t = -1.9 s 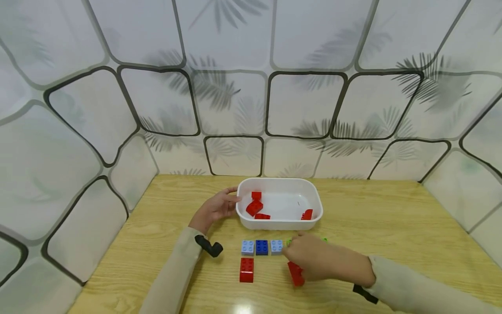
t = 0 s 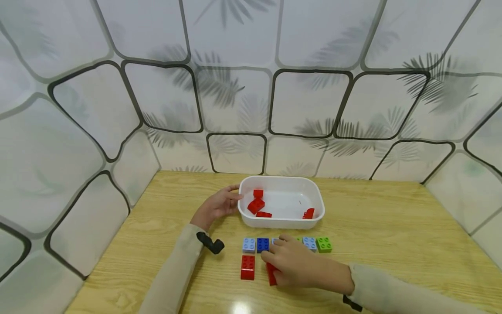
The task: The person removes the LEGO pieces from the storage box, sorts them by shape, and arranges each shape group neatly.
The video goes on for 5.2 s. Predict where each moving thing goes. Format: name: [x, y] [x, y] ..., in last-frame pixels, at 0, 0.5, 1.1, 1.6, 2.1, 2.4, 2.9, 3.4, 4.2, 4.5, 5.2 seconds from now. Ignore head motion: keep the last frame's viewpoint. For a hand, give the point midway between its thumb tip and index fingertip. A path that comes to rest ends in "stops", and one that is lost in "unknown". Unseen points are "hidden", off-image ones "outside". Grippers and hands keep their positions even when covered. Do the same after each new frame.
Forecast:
red curved LEGO brick: [272, 275] [268, 270] stops
right hand: [270, 268] [264, 262] [260, 259] [264, 236] [267, 195] [264, 194] [258, 195] [257, 194] [258, 195] [262, 198] [265, 199]

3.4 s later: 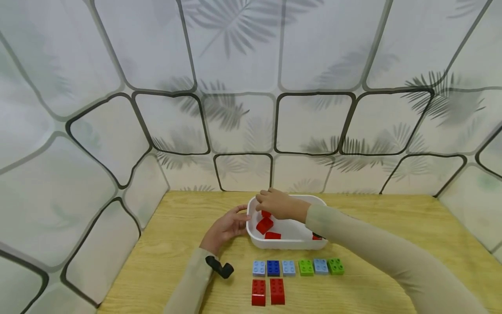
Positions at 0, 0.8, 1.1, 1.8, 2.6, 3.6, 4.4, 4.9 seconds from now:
red curved LEGO brick: [266, 214] [266, 214] [268, 214] [273, 216] [274, 219] [298, 276] [298, 293] [298, 292]
right hand: [264, 211] [265, 212] [270, 214] [272, 215] [272, 219] [293, 276] [292, 295] [291, 294]

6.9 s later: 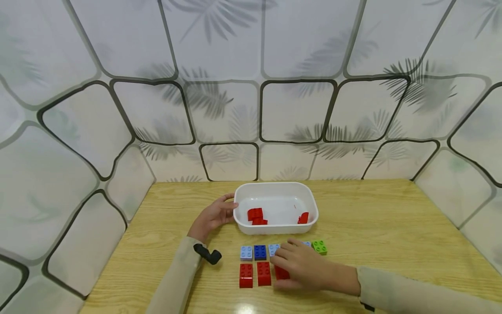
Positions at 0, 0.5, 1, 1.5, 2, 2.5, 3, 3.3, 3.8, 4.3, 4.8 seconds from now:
red curved LEGO brick: [304, 218] [304, 218] [304, 218] [304, 218] [301, 217] [302, 215] [299, 211] [296, 212] [294, 215] [297, 242] [299, 261]
right hand: [270, 273] [273, 240] [297, 210] [300, 215] [298, 218] [301, 216] [296, 213] [294, 214] [291, 218] [294, 244] [297, 263]

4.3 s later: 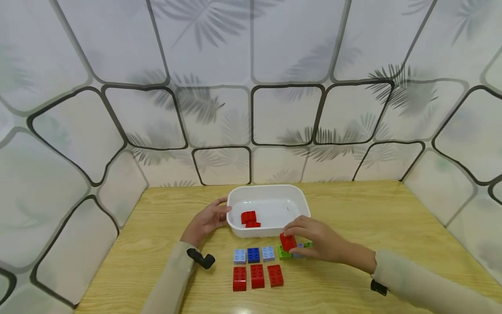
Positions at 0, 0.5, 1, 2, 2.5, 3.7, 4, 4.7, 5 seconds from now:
red curved LEGO brick: [288, 242] [291, 261] [292, 271] stops
right hand: [286, 245] [290, 264] [291, 274] [288, 276] [287, 277] [277, 248] [267, 221] [253, 214] [249, 217]

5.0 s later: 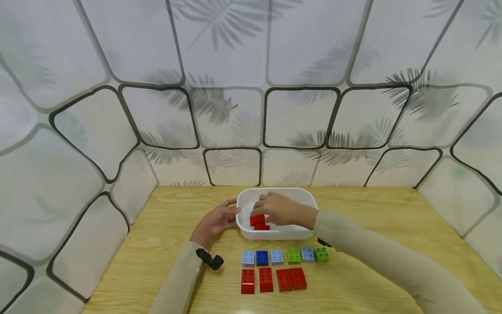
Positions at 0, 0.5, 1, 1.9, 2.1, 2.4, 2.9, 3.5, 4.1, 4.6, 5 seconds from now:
red curved LEGO brick: [257, 220] [257, 221] [262, 220] [264, 219] [267, 219] [271, 217] [276, 215] [286, 208] [298, 228] [311, 262] [314, 272]
right hand: [259, 219] [256, 219] [262, 219] [262, 219] [264, 221] [269, 219] [275, 216] [283, 209] [296, 230] [309, 263] [313, 273]

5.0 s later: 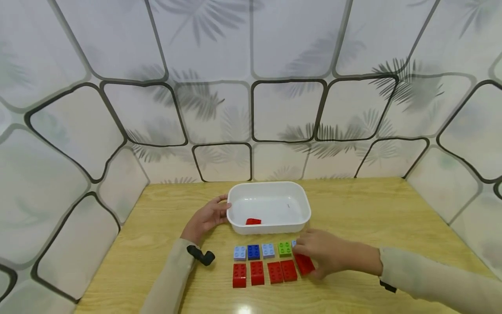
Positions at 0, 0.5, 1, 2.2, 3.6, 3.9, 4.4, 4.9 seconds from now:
right hand: [302, 265] [302, 268] [300, 271] [266, 213] [251, 218] [250, 223] [249, 219] [248, 217]

